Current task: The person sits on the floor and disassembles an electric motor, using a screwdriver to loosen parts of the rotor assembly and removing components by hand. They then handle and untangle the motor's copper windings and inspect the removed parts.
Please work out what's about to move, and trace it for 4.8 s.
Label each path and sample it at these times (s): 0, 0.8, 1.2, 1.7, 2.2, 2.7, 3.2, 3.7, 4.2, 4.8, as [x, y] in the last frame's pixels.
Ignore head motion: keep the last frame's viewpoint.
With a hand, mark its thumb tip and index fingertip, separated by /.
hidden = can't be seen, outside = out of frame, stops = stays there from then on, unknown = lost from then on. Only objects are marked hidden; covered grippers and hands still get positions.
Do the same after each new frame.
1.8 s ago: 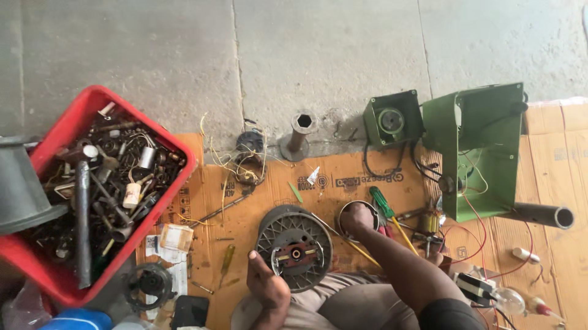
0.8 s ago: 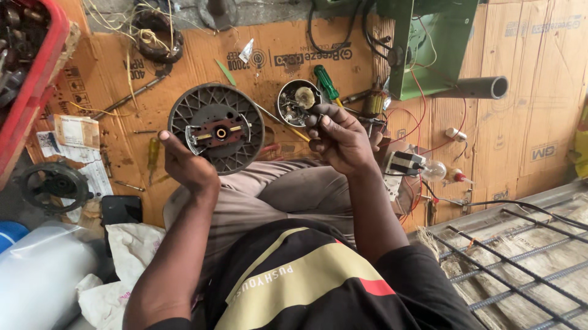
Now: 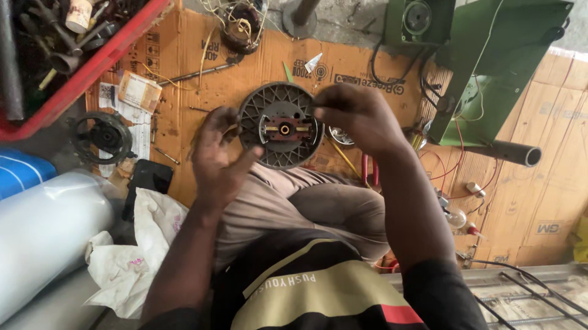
brown switch plate with brass contacts: [285, 129] [285, 131] [267, 130] [250, 122] [253, 114] [258, 116] [267, 125] [267, 125] [262, 122] [282, 128]
left hand: [255, 147]/[225, 108] [282, 145]/[260, 98] [280, 146]/[256, 104] [263, 139]/[242, 94] [265, 132]/[246, 84] [271, 130]/[250, 88] [269, 137]/[256, 98] [270, 137]/[256, 97] [268, 140]/[252, 98] [275, 141]/[252, 97]
right hand: [319, 117]/[318, 107] [284, 122]/[281, 114] [277, 135]/[277, 114] [258, 124]/[261, 117] [262, 119]/[259, 108] [263, 123]/[257, 101] [275, 120]/[275, 114] [275, 117]/[274, 107] [272, 119]/[276, 112] [382, 137]/[390, 127]

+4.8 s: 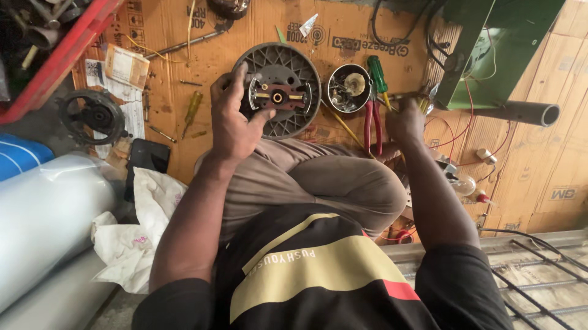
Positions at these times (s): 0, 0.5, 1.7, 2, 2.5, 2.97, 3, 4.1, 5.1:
long yellow screwdriver with green handle: [387, 101] [467, 86] [284, 25] [284, 26] [298, 32] [295, 38] [298, 37] [290, 82] [288, 69]
left hand: [271, 113]/[243, 65] [269, 119]/[248, 63] [276, 80]/[279, 60] [275, 81]/[280, 58] [284, 85]/[277, 66] [285, 73]/[270, 45] [285, 72]/[272, 49] [270, 111]/[268, 71] [271, 107]/[269, 72]
right hand: [385, 104]/[394, 93] [449, 90]/[450, 84] [266, 53]/[276, 29] [265, 53]/[273, 23] [253, 60]/[274, 28] [257, 62]/[292, 19] [258, 61]/[288, 19] outside/[351, 1] [349, 18]/[359, 4]

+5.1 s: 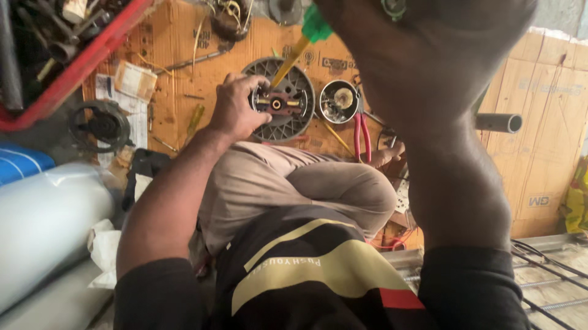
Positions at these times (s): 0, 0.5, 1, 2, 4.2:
long yellow screwdriver with green handle: [301, 47] [301, 48] [301, 48] [296, 60] [289, 52]

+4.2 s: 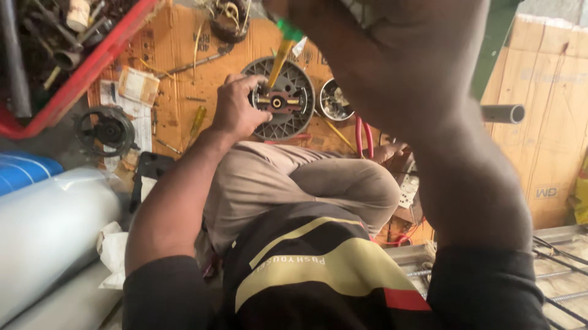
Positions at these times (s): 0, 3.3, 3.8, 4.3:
left hand: [269, 115]/[266, 84] [277, 114]/[269, 84] [278, 112]/[270, 80] [284, 114]/[275, 86]
right hand: [324, 30]/[321, 22] [320, 21]/[316, 45] unknown

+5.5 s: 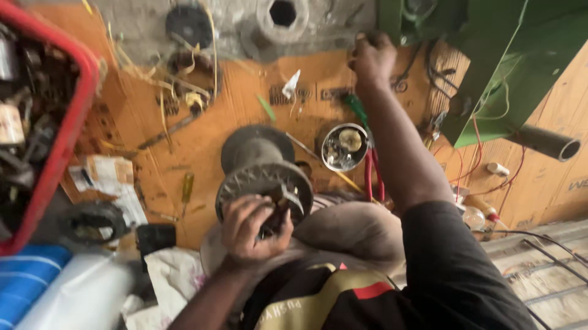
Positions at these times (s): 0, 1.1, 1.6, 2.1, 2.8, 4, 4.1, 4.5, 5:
brown switch plate with brass contacts: [274, 211] [268, 183] [271, 179] [272, 180] [272, 179] [264, 197] [265, 207] [296, 277] [290, 239]
long yellow screwdriver with green handle: [361, 115] [361, 115] [361, 115] [361, 115] [361, 115] [405, 105] [447, 106] [486, 209] [349, 144]
left hand: [285, 212]/[270, 207] [277, 192]/[245, 177] [284, 184]/[252, 168] [281, 188]/[254, 168] [283, 184]/[255, 166] [273, 202]/[265, 192] [270, 205]/[260, 196] [329, 270]/[338, 262] [305, 211]/[312, 193]
right hand: [358, 18]/[358, 17] [292, 172]/[287, 165] [289, 164]/[287, 163] [290, 166]/[293, 159] [287, 165]/[290, 163] [398, 130]/[399, 115] [440, 133]/[441, 120] outside outside

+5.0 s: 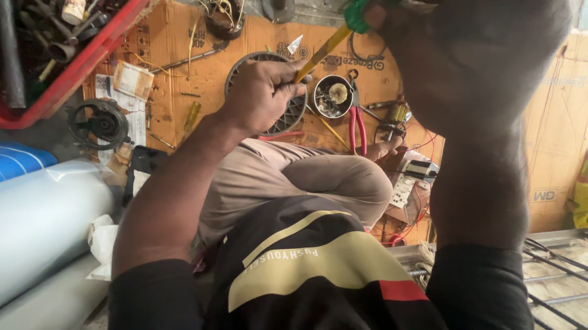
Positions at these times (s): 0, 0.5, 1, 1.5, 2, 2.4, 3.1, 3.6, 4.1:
brown switch plate with brass contacts: [287, 87] [283, 87] [280, 87] [269, 95] stops
long yellow screwdriver with green handle: [338, 37] [329, 40] [324, 46] [338, 55] [340, 40] [351, 44] [358, 47] [338, 63] [352, 46]
left hand: [300, 83]/[308, 60] [299, 86]/[305, 65] [289, 95]/[293, 66] [277, 104]/[271, 86] [279, 97]/[276, 87] stops
right hand: [397, 32]/[411, 38] [376, 34]/[385, 29] [369, 27]/[380, 26] [406, 20]/[418, 15] outside outside/[436, 11] [413, 19]/[437, 28] [393, 42]/[447, 18] [372, 3]/outside

